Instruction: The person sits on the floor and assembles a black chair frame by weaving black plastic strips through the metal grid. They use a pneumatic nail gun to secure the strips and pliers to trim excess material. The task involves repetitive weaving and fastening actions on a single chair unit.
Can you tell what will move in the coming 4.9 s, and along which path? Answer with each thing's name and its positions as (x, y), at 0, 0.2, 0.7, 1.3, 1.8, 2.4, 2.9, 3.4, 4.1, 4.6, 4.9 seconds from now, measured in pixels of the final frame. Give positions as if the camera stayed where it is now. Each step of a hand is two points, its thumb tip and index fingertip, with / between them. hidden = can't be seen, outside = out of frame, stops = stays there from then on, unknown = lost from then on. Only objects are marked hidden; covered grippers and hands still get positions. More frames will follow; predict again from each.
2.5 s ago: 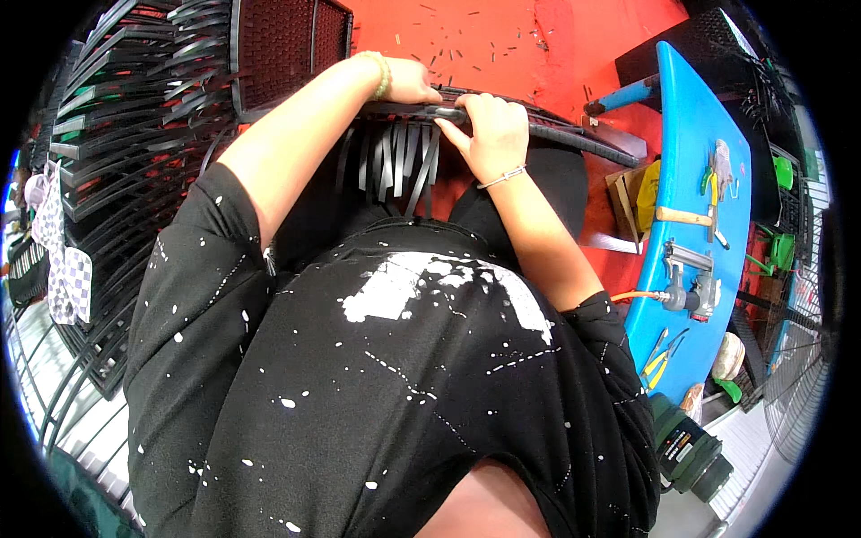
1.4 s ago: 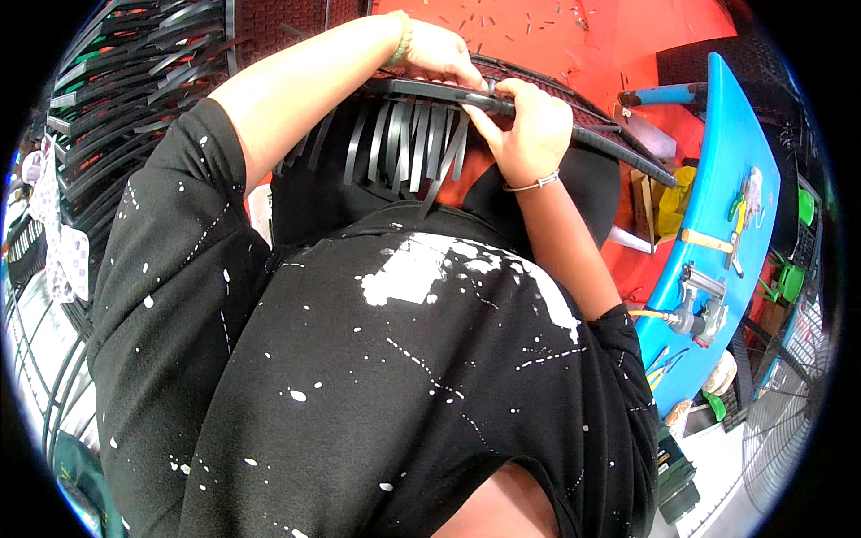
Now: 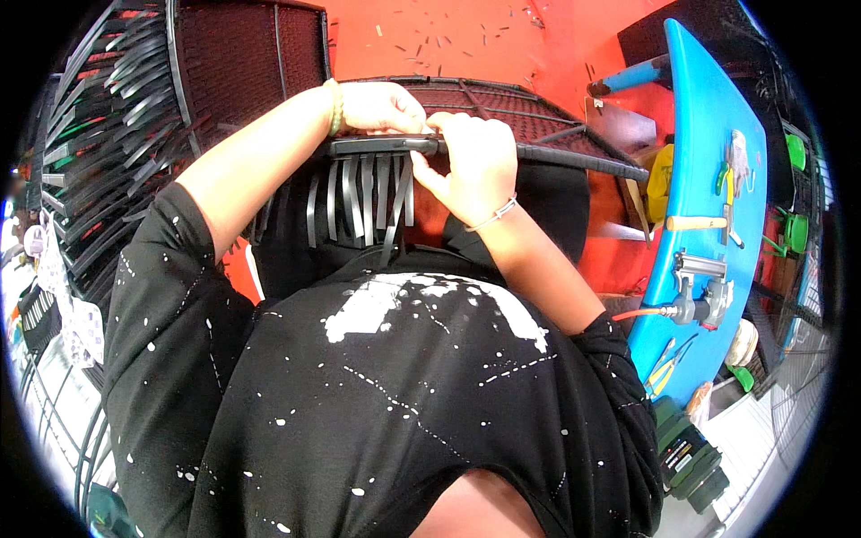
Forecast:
black woven chair frame: (390, 143) (391, 144) (388, 144) (389, 142) (385, 141) (349, 111) (376, 123) (387, 130) (384, 135) (399, 134) (394, 130)
left hand: (427, 132)/(414, 142) (431, 133)/(418, 140) (432, 131)/(410, 146) (433, 132)/(413, 140) (439, 127)/(419, 136) (465, 135)/(440, 133) (464, 126)/(441, 132) (472, 128)/(451, 128) (451, 123)/(429, 132) (423, 111)/(420, 94) (391, 167)/(396, 150)
right hand: (419, 152)/(432, 127) (419, 155)/(437, 128) (423, 153)/(433, 123) (427, 154)/(439, 123) (425, 147)/(441, 124) (431, 145)/(454, 128) (449, 152)/(467, 131) (453, 152)/(473, 134) (435, 146)/(458, 127) (430, 167)/(442, 126) (424, 154)/(438, 126)

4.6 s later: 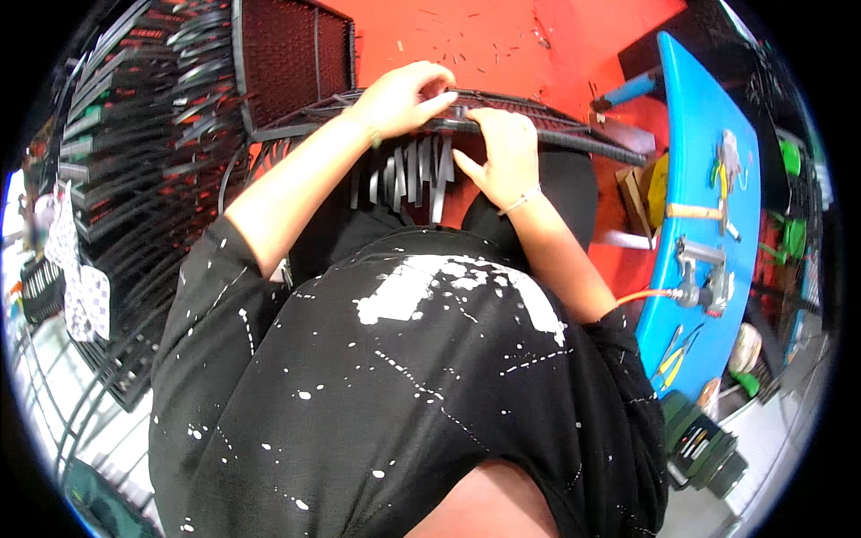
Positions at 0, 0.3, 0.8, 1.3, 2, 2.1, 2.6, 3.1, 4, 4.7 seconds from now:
black woven chair frame: (430, 121) (428, 115) (435, 109) (414, 115) (432, 105) (430, 105) (412, 111) (404, 117) (374, 119) (371, 113)
left hand: (452, 102)/(448, 90) (425, 146)/(430, 132) (434, 147)/(450, 133) (464, 111)/(467, 126) (451, 92)/(446, 122) (452, 91)/(448, 121) (473, 112)/(466, 146) (457, 45)/(470, 54) (447, 145)/(429, 114) (444, 149)/(436, 129)
right hand: (456, 152)/(468, 115) (452, 139)/(466, 114) (456, 139)/(467, 115) (470, 133)/(475, 112) (473, 140)/(486, 122) (473, 140)/(485, 122) (475, 141)/(482, 121) (456, 94)/(450, 77) (460, 105)/(449, 106) (455, 115)/(452, 122)

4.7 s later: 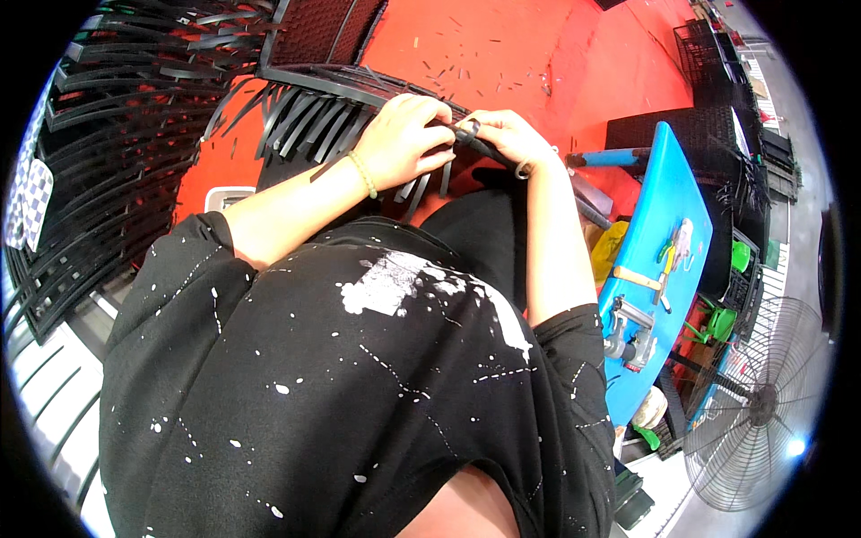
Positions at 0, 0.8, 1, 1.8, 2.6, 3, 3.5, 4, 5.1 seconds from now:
black woven chair frame: (390, 97) (423, 107) (428, 111) (425, 115) (409, 100) (399, 101) (420, 107) (435, 108) (462, 111)
left hand: (447, 157)/(448, 136) (436, 152)/(448, 142) (436, 163)/(443, 154) (427, 154)/(430, 138) (444, 146)/(444, 140) (462, 127)/(452, 153) (451, 145)/(440, 163) (454, 131)/(436, 159) (515, 59)/(497, 79)
right hand: (464, 130)/(456, 135) (458, 125)/(447, 126) (460, 142)/(454, 128) (456, 144)/(458, 131) (456, 151)/(463, 135) (459, 151)/(462, 131) (452, 148)/(451, 128) (457, 147)/(462, 132) (477, 118)/(495, 114)

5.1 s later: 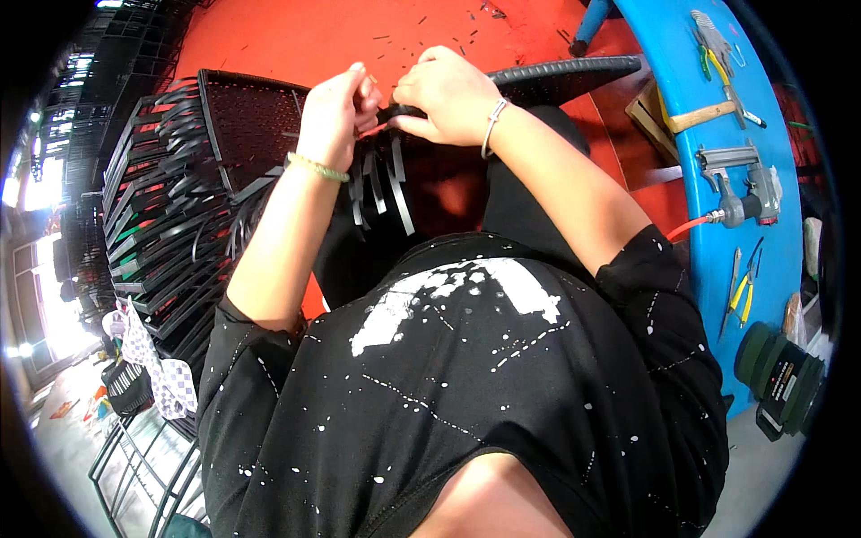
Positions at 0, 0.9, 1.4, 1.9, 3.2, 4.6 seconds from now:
black woven chair frame: (377, 134) (391, 112) (395, 102) (407, 87) (409, 97) (394, 85)
gray pneumatic nail gun: (743, 190) (743, 190) (743, 190) (743, 190) (756, 192) (449, 122)
left hand: (358, 65)/(362, 94) (384, 68)/(379, 76) (390, 55)/(390, 71) (389, 45)/(387, 61) (401, 48)/(383, 74) (393, 35)/(391, 52)
right hand: (398, 124)/(411, 104) (389, 95)/(399, 74) (391, 87)/(402, 63) (662, 165)/(666, 150) (771, 181)/(761, 180) (475, 151)/(449, 108)

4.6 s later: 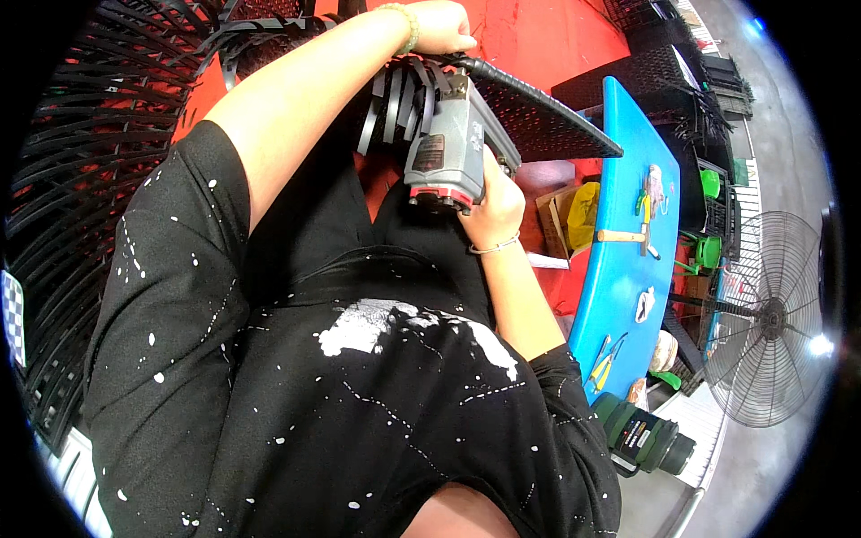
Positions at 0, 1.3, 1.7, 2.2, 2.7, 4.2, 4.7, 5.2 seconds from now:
black woven chair frame: (424, 81) (431, 84) (422, 102) (427, 105) (436, 105) (424, 118) (430, 104) (430, 109)
gray pneumatic nail gun: (455, 145) (479, 152) (656, 285) (623, 314) (629, 295) stops
yellow-handled cutting pliers: (604, 364) (604, 364) (604, 364) (604, 364) (609, 367) (514, 126) (512, 123) (461, 104)
left hand: (468, 45)/(446, 54) (468, 43)/(444, 60) (448, 53)/(411, 59) (445, 51)/(406, 60) (441, 123)/(430, 73) (477, 101)/(453, 85) (476, 61)/(475, 72) (442, 99)/(447, 94)
right hand: (460, 183)/(480, 138) (472, 185)/(498, 149) (622, 263)/(627, 251) (627, 307)/(617, 302) (605, 350)/(606, 374) (500, 142)/(534, 104) (508, 134)/(535, 112) (455, 143)/(465, 92)

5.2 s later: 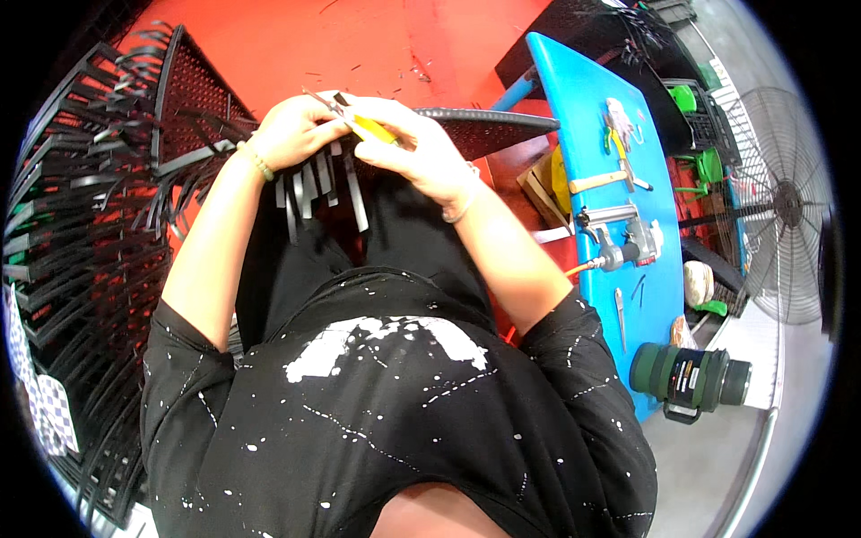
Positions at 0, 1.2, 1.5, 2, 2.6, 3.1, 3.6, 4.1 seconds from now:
black woven chair frame: (343, 137) (354, 141) (355, 144) (335, 165) (317, 155) (307, 151) stops
yellow-handled cutting pliers: (361, 122) (655, 322) (641, 311) stops
left hand: (348, 125)/(354, 118) (344, 114)/(338, 102) (343, 121)/(329, 116) (342, 177)/(341, 166) (337, 171)/(339, 143) (335, 181)/(343, 158) (353, 189)/(357, 171) (369, 177)/(368, 175)
right hand: (357, 159)/(354, 112) (671, 302)/(659, 307) (650, 287)/(663, 297) (452, 177)/(463, 147) (371, 166)/(379, 137) (356, 171)/(368, 153) (358, 179)/(372, 158) (369, 179)/(370, 155)

